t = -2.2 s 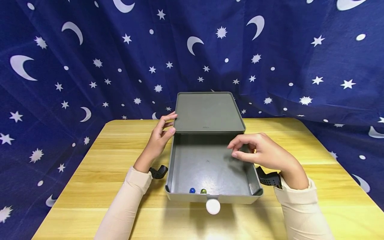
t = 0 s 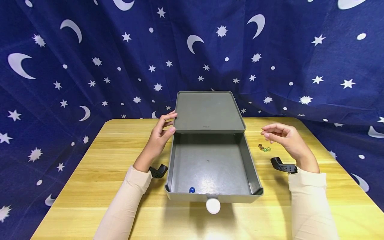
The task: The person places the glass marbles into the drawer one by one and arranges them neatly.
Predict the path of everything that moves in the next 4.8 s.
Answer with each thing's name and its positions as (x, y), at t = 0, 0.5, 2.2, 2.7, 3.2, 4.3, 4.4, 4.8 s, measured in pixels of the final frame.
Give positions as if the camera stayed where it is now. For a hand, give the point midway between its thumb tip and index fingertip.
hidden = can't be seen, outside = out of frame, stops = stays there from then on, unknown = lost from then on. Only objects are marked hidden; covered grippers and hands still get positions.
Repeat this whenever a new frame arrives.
yellow-green glass marble: (268, 149) (268, 149) (268, 149) (268, 148) (268, 149) (274, 143) (275, 142) (278, 137)
right hand: (270, 133) (274, 135) (278, 148) (275, 150) (275, 151) (280, 144) (281, 143) (282, 138)

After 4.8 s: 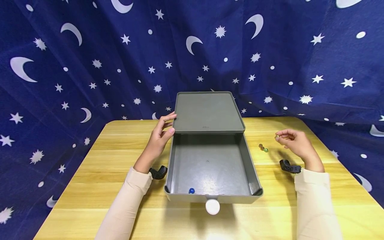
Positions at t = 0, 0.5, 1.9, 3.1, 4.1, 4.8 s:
yellow-green glass marble: (277, 137) (278, 132) (265, 131) (250, 138) (237, 145) (232, 148)
right hand: (283, 138) (285, 132) (273, 134) (256, 140) (244, 148) (238, 152)

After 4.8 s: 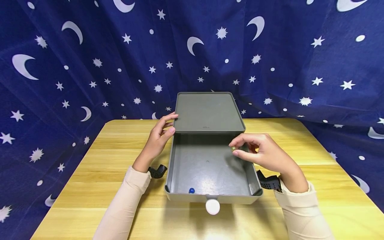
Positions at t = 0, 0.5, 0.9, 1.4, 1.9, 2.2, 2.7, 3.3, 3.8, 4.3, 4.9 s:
yellow-green glass marble: (233, 148) (201, 192) (201, 192) (201, 192) hidden hidden hidden hidden hidden hidden hidden
right hand: (238, 152) (237, 153) (237, 153) (243, 150) (260, 142) (263, 139) (266, 138) (271, 139) (272, 141) (273, 143) (272, 147)

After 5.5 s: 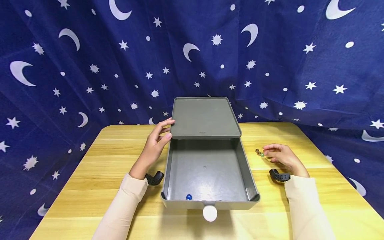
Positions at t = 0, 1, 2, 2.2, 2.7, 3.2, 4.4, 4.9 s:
green glass marble: (262, 155) (262, 154) (263, 155) (264, 155) (265, 152) (265, 148) (264, 141) (263, 139)
right hand: (270, 153) (269, 157) (270, 157) (271, 157) (273, 155) (272, 151) (269, 144) (269, 141)

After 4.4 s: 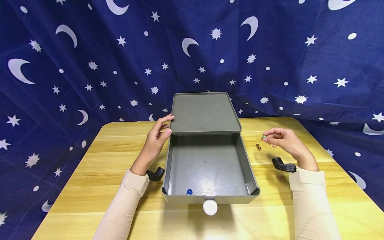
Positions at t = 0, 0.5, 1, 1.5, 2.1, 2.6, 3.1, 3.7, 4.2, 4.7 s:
green glass marble: (264, 137) (263, 134) (262, 132) (261, 132) (259, 133) (256, 135) (253, 138) (249, 141) (241, 144) (236, 146)
right hand: (269, 139) (269, 137) (269, 135) (267, 135) (265, 137) (262, 138) (260, 141) (256, 144) (248, 147) (242, 149)

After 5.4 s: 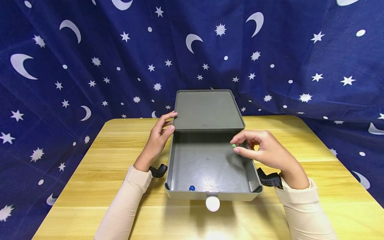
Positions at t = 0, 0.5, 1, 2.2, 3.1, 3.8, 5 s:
right hand: (239, 150) (239, 149) (238, 150) (243, 148) (260, 137) (262, 134) (267, 137)

